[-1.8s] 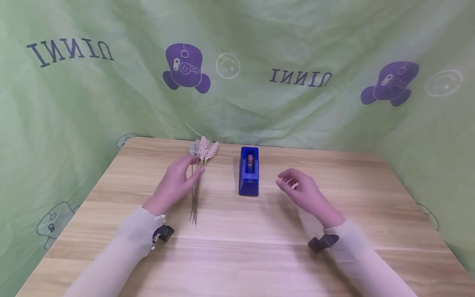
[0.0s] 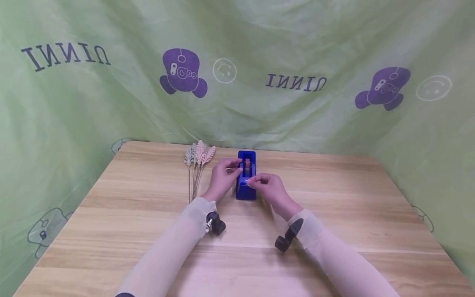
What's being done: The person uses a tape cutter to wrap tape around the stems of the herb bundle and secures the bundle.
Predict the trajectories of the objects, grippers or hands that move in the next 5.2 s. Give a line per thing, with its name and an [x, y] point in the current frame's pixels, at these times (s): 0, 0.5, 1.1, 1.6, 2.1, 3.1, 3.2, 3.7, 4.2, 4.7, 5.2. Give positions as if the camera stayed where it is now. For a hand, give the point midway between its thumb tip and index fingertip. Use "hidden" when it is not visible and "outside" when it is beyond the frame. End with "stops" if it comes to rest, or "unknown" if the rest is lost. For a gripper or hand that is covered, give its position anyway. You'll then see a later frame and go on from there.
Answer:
clear tape strip: hidden [247, 177] [247, 177] [248, 178] [249, 181] [250, 187] [250, 187] [249, 190] [248, 193] [249, 196] [250, 197]
right hand: [249, 184] [248, 181] [249, 183] [249, 186] [249, 192] [249, 201] [250, 201] [249, 208] [248, 213] [250, 220] [250, 225]

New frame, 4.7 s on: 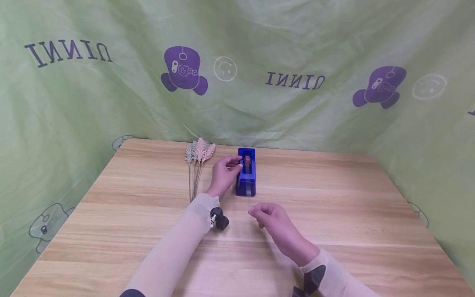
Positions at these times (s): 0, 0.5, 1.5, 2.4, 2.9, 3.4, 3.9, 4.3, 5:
pink and grey-green herb bundle: [197, 165] [197, 165] [197, 165] [195, 167] [195, 167] [190, 166] [188, 165] [185, 159] [182, 181]
left hand: [242, 162] [242, 162] [202, 164] [189, 190] [190, 189] [183, 188] [179, 185] [172, 180] [149, 204]

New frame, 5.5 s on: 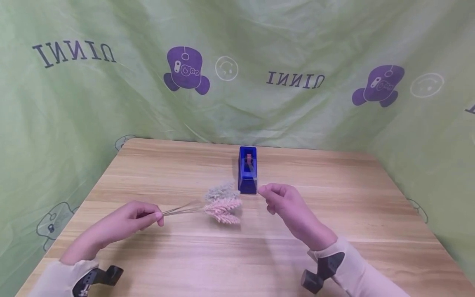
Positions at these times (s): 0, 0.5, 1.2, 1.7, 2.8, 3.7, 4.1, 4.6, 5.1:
pink and grey-green herb bundle: [198, 208] [231, 212] [258, 200] [278, 196] stops
clear tape strip: [254, 177] [254, 172] [254, 176] [254, 180] [252, 187] stops
left hand: [159, 222] [194, 220] [231, 208] [247, 202] [249, 203] [247, 204] [248, 202] stops
right hand: [258, 194] [259, 188] [258, 193] [259, 199] [254, 217] [250, 211] [251, 209] [251, 206] [251, 205]

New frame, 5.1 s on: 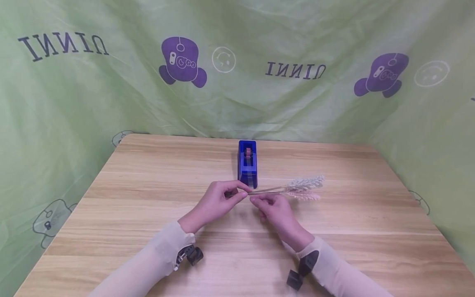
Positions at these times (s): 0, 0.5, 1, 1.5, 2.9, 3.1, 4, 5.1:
right hand: [251, 201] [252, 202] [251, 205] [251, 217] [255, 196] [255, 197] [252, 194] [256, 193]

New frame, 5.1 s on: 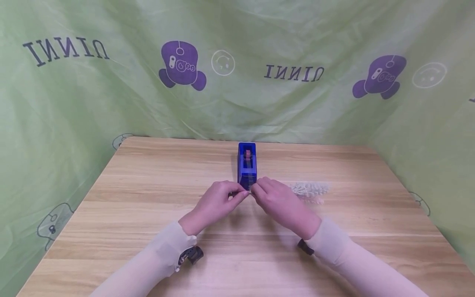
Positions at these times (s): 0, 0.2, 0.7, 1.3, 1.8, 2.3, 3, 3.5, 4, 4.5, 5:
right hand: [255, 194] [254, 195] [256, 201] stops

